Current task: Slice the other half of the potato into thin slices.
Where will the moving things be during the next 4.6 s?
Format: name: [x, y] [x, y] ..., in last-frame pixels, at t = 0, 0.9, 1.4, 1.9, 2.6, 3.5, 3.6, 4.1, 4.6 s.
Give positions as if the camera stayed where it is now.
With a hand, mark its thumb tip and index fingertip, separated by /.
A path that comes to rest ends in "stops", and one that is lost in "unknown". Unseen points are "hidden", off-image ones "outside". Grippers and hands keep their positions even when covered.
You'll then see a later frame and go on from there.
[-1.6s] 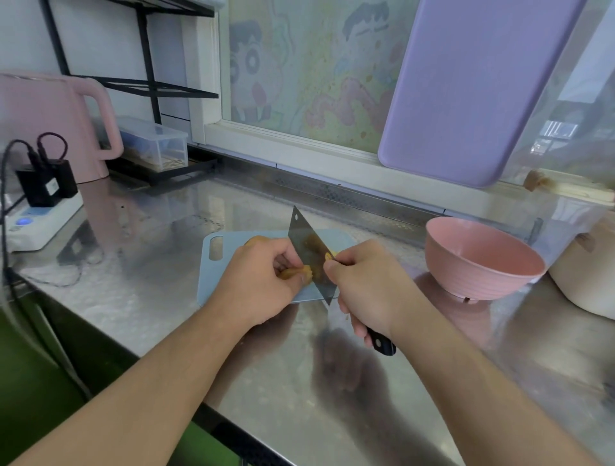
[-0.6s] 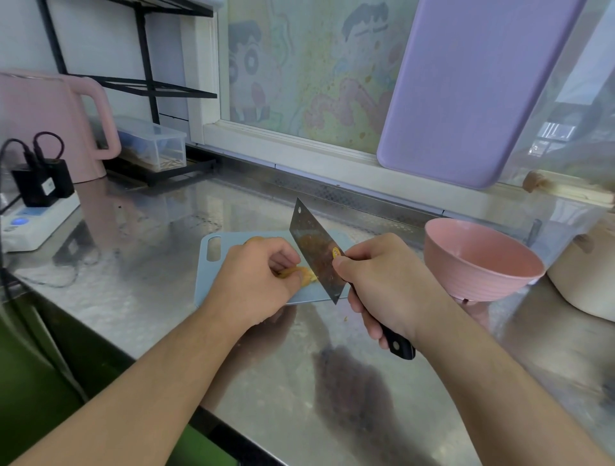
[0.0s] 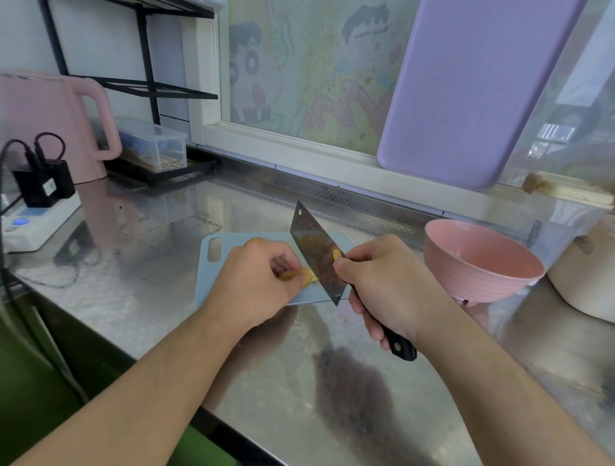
cleaver with black handle: [319, 252] [319, 266] [313, 257] [322, 249] [318, 260] [315, 251] [315, 251] [312, 254] [315, 271]
right hand: [346, 263]/[351, 293] [347, 279]/[342, 297] [335, 268]/[337, 293] [348, 260]/[360, 292] [345, 271]/[347, 297] [340, 261]/[348, 290] [341, 262]/[350, 293] [339, 266]/[343, 295] [346, 282]/[339, 292]

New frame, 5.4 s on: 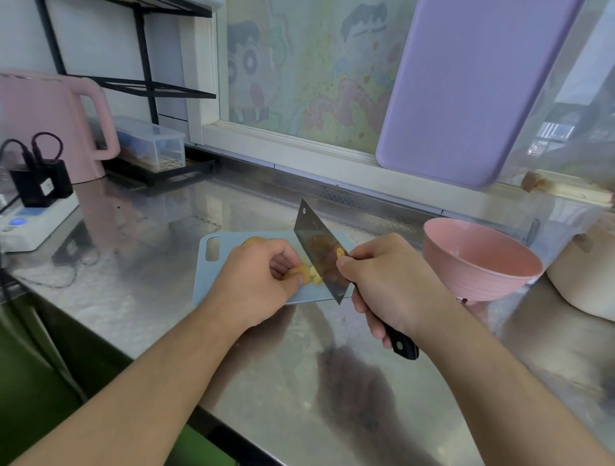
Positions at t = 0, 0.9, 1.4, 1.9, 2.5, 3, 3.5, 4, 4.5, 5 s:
cleaver with black handle: [322, 250] [317, 265] [308, 259] [308, 258] [313, 251] [314, 258] [307, 265] [306, 257] [314, 251] [309, 254]
right hand: [349, 262]/[354, 293] [345, 278]/[344, 296] [333, 275]/[329, 292] [329, 272]/[330, 289] [342, 263]/[345, 292] [341, 272]/[344, 298] [334, 282]/[332, 299] [326, 269]/[329, 292] [339, 263]/[343, 291] [335, 265]/[344, 297]

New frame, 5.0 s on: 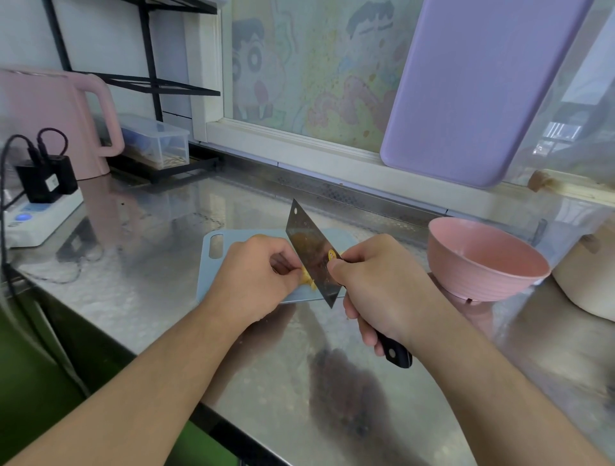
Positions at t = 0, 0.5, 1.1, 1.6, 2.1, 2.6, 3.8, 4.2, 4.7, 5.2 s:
cleaver with black handle: [313, 252] [313, 253] [307, 256] [315, 251] [312, 250] [312, 252] [313, 266] [307, 257] [314, 250] [310, 251]
right hand: [340, 263]/[348, 296] [336, 263]/[339, 288] [329, 271]/[327, 288] [341, 264]/[344, 292] [340, 262]/[346, 292] [338, 263]/[342, 291] [342, 279]/[340, 295] [328, 270]/[329, 291] [339, 261]/[341, 288] [335, 264]/[340, 293]

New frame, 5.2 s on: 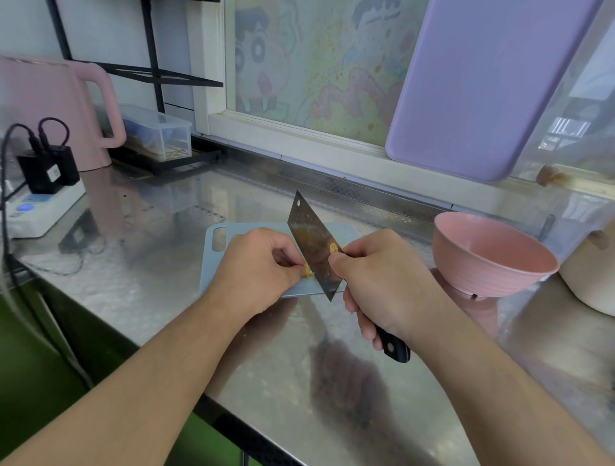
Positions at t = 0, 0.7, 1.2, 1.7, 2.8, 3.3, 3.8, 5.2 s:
cleaver with black handle: [315, 244] [313, 248] [315, 261] [319, 246] [312, 247] [312, 249] [313, 247] [338, 229]
right hand: [341, 258]/[345, 287] [339, 262]/[341, 285] [343, 275]/[340, 285] [342, 258]/[345, 286] [337, 260]/[341, 286] [336, 262]/[339, 284] [337, 260]/[343, 289] [362, 244]/[357, 268]

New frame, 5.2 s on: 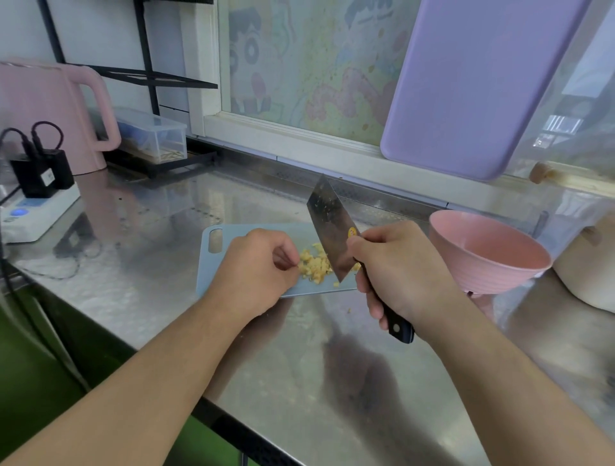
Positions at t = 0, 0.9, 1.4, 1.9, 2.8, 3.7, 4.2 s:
cleaver with black handle: [333, 229] [305, 254] [310, 252] [316, 255] [344, 225] [334, 259] [336, 258]
bunch of cut potato strips: [313, 265] [335, 249] [340, 249] [345, 251] [340, 252] stops
left hand: [293, 271]/[297, 267] [261, 233]/[259, 226] [254, 245]/[270, 240] [265, 243]/[278, 239] [307, 264]/[315, 263] [329, 232]/[340, 251] [330, 232]/[357, 248]
right hand: [357, 243]/[353, 267] [329, 265]/[327, 285] [336, 265]/[333, 282] [343, 262]/[343, 282] [366, 241]/[370, 269] [349, 273]/[345, 273] [354, 280]/[371, 292]

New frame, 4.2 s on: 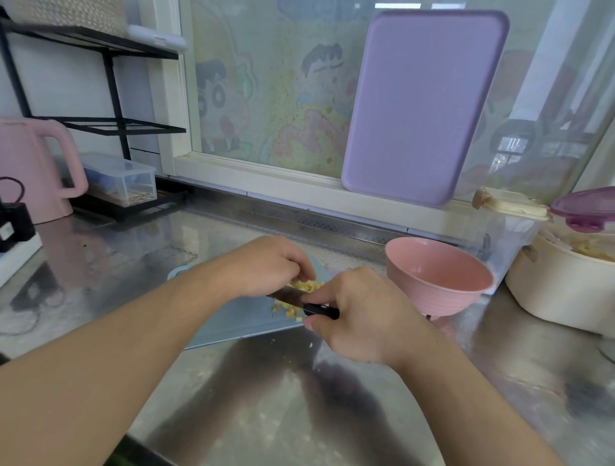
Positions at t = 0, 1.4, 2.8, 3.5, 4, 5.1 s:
cleaver with black handle: [290, 296] [304, 253] [283, 274] [283, 269] [278, 271] [264, 281]
unpeeled potato half: hidden hidden [225, 280] [239, 293] [237, 288] [222, 277]
left hand: [289, 268]/[315, 283] [243, 276]/[247, 282] [232, 288]/[224, 263] [250, 305]/[245, 274] [243, 292]/[236, 264] [242, 287]/[228, 262]
right hand: [309, 316]/[324, 327] [331, 275]/[333, 297] [307, 285]/[309, 303] [309, 283]/[310, 301] [305, 285]/[308, 303] [292, 295]/[293, 314]

